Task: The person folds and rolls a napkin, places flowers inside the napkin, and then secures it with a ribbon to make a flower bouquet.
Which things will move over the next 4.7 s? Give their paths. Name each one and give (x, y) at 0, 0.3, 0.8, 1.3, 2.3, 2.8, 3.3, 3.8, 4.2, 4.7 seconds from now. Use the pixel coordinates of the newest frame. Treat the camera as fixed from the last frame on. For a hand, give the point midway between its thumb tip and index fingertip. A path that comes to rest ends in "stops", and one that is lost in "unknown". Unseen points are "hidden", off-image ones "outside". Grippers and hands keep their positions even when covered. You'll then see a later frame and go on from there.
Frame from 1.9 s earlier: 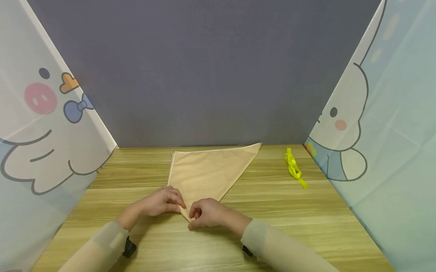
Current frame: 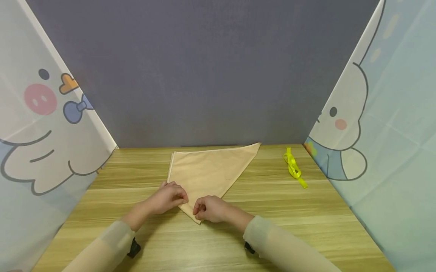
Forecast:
peach cloth napkin: (204, 176) (203, 176) (204, 180) (205, 181) (204, 184) (204, 185) stops
left hand: (183, 207) (180, 213) (186, 222) (186, 223) (188, 217) (190, 220) (191, 225) (191, 228) (193, 226) (194, 222)
right hand: (193, 222) (194, 223) (197, 236) (203, 239) (206, 231) (206, 231) (205, 236) (204, 238) (203, 236) (206, 231)

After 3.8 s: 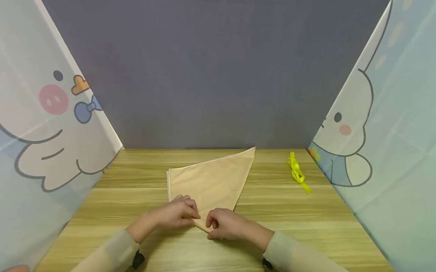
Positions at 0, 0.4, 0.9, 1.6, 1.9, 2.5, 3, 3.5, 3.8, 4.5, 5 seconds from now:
left hand: (194, 228) (196, 226) (197, 223) (198, 220) (199, 221) (200, 226) (204, 228) (202, 222) (202, 221) (206, 227) (212, 233)
right hand: (207, 239) (206, 237) (209, 232) (211, 229) (210, 228) (211, 235) (214, 236) (215, 229) (215, 229) (219, 228) (223, 238)

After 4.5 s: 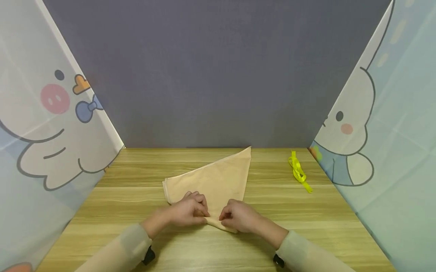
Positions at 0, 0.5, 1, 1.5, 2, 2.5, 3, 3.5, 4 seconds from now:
left hand: (207, 226) (213, 232) (215, 231) (214, 227) (214, 228) (216, 229) (220, 229) (224, 235) (221, 228)
right hand: (220, 228) (224, 238) (228, 236) (230, 232) (230, 232) (232, 230) (233, 230) (234, 234) (235, 227)

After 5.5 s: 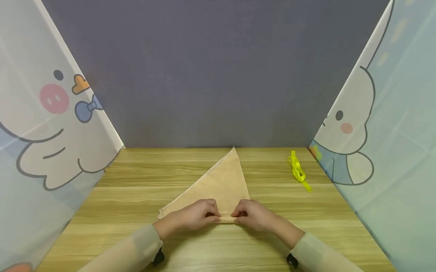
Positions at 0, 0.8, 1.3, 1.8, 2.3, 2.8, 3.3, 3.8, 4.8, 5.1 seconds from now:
left hand: (219, 225) (218, 219) (220, 218) (220, 219) (220, 220) (219, 216) (219, 215) (220, 218) (220, 210) (219, 211)
right hand: (233, 226) (233, 219) (234, 217) (234, 217) (235, 220) (235, 215) (236, 215) (235, 214) (239, 208) (238, 209)

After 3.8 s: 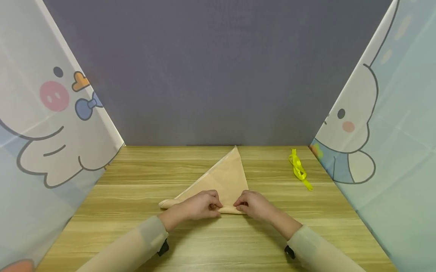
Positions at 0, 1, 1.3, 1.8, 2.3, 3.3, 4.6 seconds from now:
left hand: (221, 217) (221, 209) (220, 209) (222, 212) (219, 212) (217, 206) (220, 210)

